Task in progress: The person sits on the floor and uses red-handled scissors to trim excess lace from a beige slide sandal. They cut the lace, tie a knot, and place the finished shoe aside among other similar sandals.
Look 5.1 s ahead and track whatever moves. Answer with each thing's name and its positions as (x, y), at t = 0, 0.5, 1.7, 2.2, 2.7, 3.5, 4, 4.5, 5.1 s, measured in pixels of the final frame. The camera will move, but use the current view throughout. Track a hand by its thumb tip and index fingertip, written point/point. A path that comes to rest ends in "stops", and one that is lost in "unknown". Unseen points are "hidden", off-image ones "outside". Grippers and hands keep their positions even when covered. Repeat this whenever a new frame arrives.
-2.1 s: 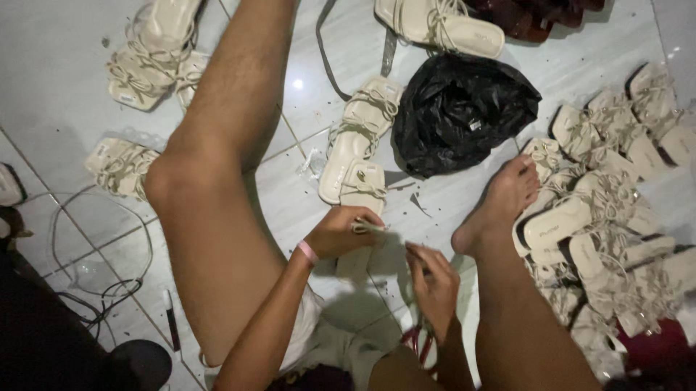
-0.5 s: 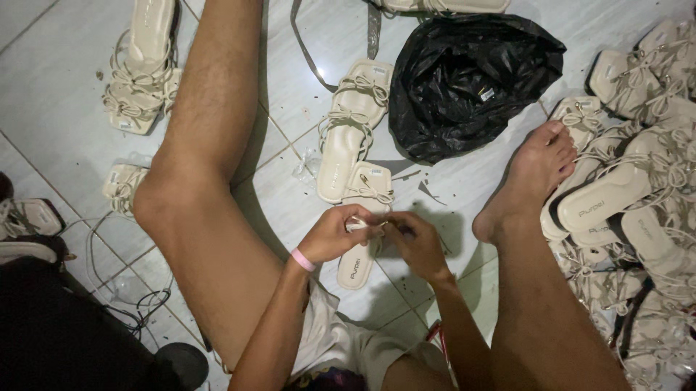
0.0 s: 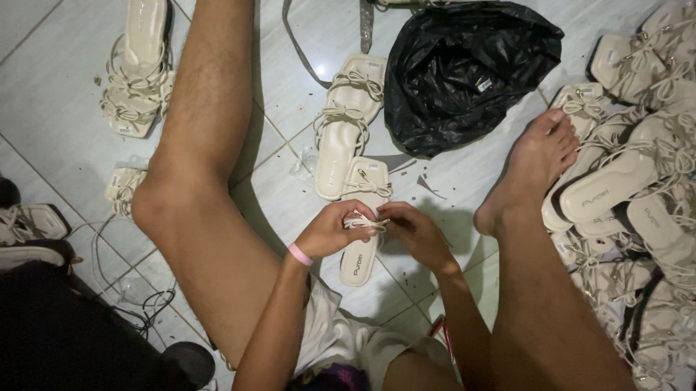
beige lace slide sandal: (363, 220) (370, 223) outside outside stops
beige lace slide sandal: (347, 124) (347, 124) (347, 124) (347, 124) (347, 124) (372, 190) (374, 177) (373, 199) (379, 207)
left hand: (372, 233)/(372, 222) (364, 229)/(361, 209) outside outside unknown
right hand: (389, 225)/(382, 217) (405, 238)/(402, 224) (483, 316)/(485, 319) (569, 378)/(558, 384) outside outside outside outside outside

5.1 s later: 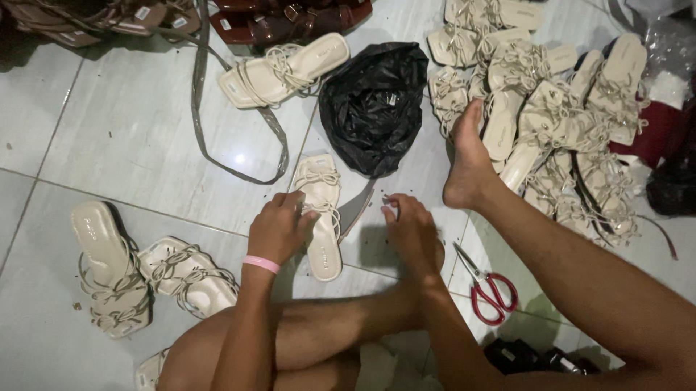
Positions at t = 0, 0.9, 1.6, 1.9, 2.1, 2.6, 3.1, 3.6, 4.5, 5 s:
beige lace slide sandal: (320, 216) (329, 212) (332, 211) (334, 210) (340, 209) (340, 209) (339, 209) (339, 211) (345, 207) (347, 195)
left hand: (315, 216)/(302, 198) (322, 215)/(309, 200) (309, 203)/(313, 193) (324, 206)/(322, 183) (333, 205)/(329, 187) (328, 201)/(328, 197) (326, 208)/(329, 204) (327, 209)/(330, 208) (330, 209)/(334, 204) (332, 198)/(335, 191)
right hand: (480, 100)/(454, 117) (400, 199)/(407, 184) (389, 206)/(394, 198) (382, 205)/(387, 195) (385, 203)/(389, 193) (334, 206)/(335, 197) (336, 211)/(336, 204) (337, 213)/(338, 204) (338, 208)/(337, 201) (340, 200)/(338, 191)

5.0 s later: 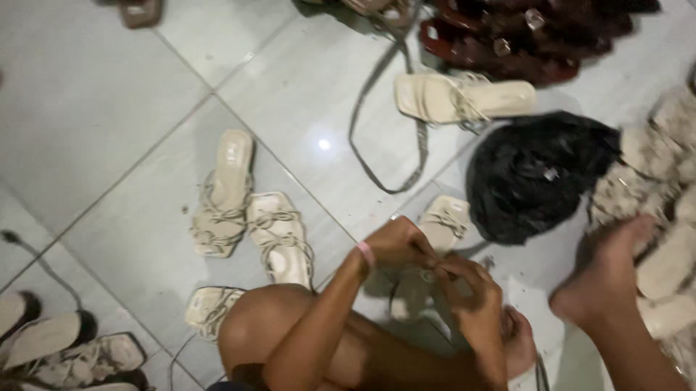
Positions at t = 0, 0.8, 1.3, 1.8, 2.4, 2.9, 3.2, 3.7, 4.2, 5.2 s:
beige lace slide sandal: (431, 255) (428, 252) (429, 255) (430, 257) (428, 279) (426, 284) (426, 283) (422, 285) (421, 287) (424, 292)
left hand: (428, 264)/(434, 258) (433, 259)/(437, 253) (431, 265)/(435, 259) (433, 267)/(439, 260) (423, 291)/(428, 290) (421, 296)/(424, 294) (421, 297)/(427, 296) (410, 293)/(418, 293) (423, 299)/(423, 296) (427, 301)/(425, 301)
right hand: (442, 277)/(444, 266) (442, 268)/(444, 259) (445, 275)/(446, 265) (444, 273)/(447, 266) (437, 303)/(439, 295) (431, 307)/(436, 302) (431, 305)/(433, 304) (427, 301)/(430, 300) (430, 307)/(434, 303) (436, 310)/(441, 308)

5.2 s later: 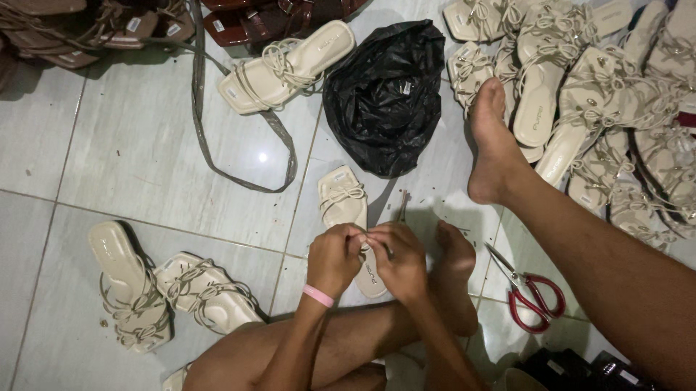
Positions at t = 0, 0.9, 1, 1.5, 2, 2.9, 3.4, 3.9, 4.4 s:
beige lace slide sandal: (352, 230) (354, 233) (354, 232) (368, 238) (381, 247) (384, 216) (356, 211) (328, 206) (300, 201)
left hand: (361, 236)/(361, 237) (367, 249)/(370, 244) (371, 249)/(368, 241) (371, 227)/(370, 224) (382, 240)/(383, 230) (575, 205)/(553, 200) unknown
right hand: (369, 239)/(371, 235) (373, 246)/(376, 240) (375, 242)/(377, 237) (410, 255)/(415, 240) (397, 292)/(399, 288) (496, 171)/(491, 165) (641, 229)/(634, 216) outside (324, 180)/(322, 165)

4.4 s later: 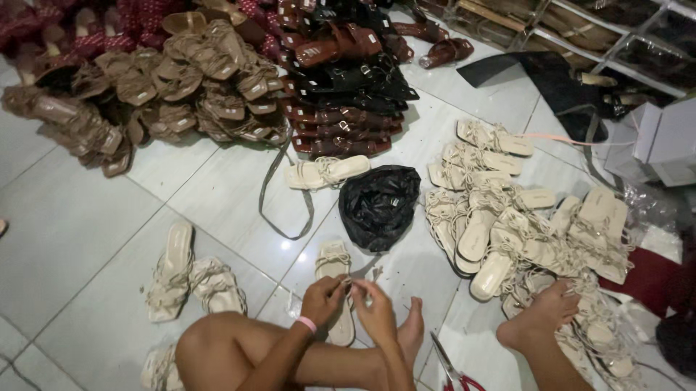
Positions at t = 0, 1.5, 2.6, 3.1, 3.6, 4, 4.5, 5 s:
beige lace slide sandal: (336, 292) (352, 282) (352, 285) (351, 284) (352, 284) (355, 283) stops
left hand: (339, 281)/(342, 271) (357, 273)/(357, 270) (353, 282)/(357, 279) (344, 282)/(351, 278) (344, 282)/(351, 279) (350, 282)/(353, 279) (350, 280)/(351, 278) (352, 287)/(353, 281)
right hand: (356, 283)/(358, 273) (361, 277)/(361, 272) (363, 292)/(361, 292) (358, 293)/(356, 292) (358, 294)/(357, 292) (361, 290)/(358, 291) stops

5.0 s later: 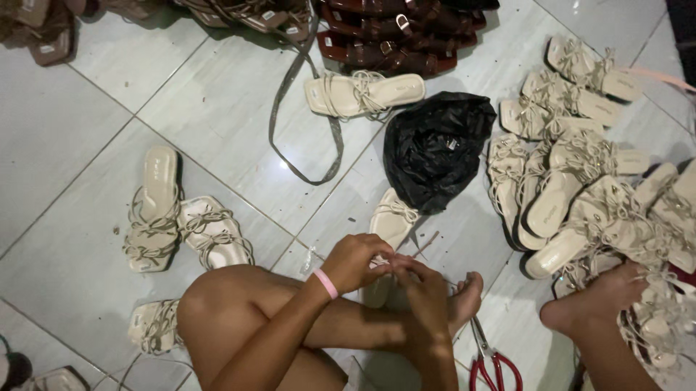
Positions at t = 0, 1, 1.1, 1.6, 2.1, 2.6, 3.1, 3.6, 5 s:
beige lace slide sandal: (386, 245) (388, 245) (389, 245) (388, 246) (387, 250) (405, 257) (370, 248) (357, 212) (357, 212)
red-handled scissors: (489, 363) (489, 363) (489, 363) (489, 363) (489, 363) (489, 363) (489, 363) (489, 363) (516, 353)
gray triangular scrap of material: (409, 231) (409, 231) (409, 231) (409, 231) (409, 231) (409, 231) (409, 231) (410, 243) (477, 276)
left hand: (387, 267)/(389, 258) (391, 269)/(394, 266) (389, 268)/(393, 265) (389, 262)/(391, 257) (365, 225)/(360, 220) (343, 225)/(345, 219) (304, 186)/(299, 179) (395, 271)/(398, 235) (486, 307)/(486, 275)
right hand: (398, 266)/(394, 261) (402, 274)/(400, 263) (401, 272)/(400, 262) (397, 269)/(394, 258) (394, 270)/(394, 262) (408, 294)/(409, 286) (381, 258)/(381, 250) (505, 325)/(517, 314) outside/(692, 303)

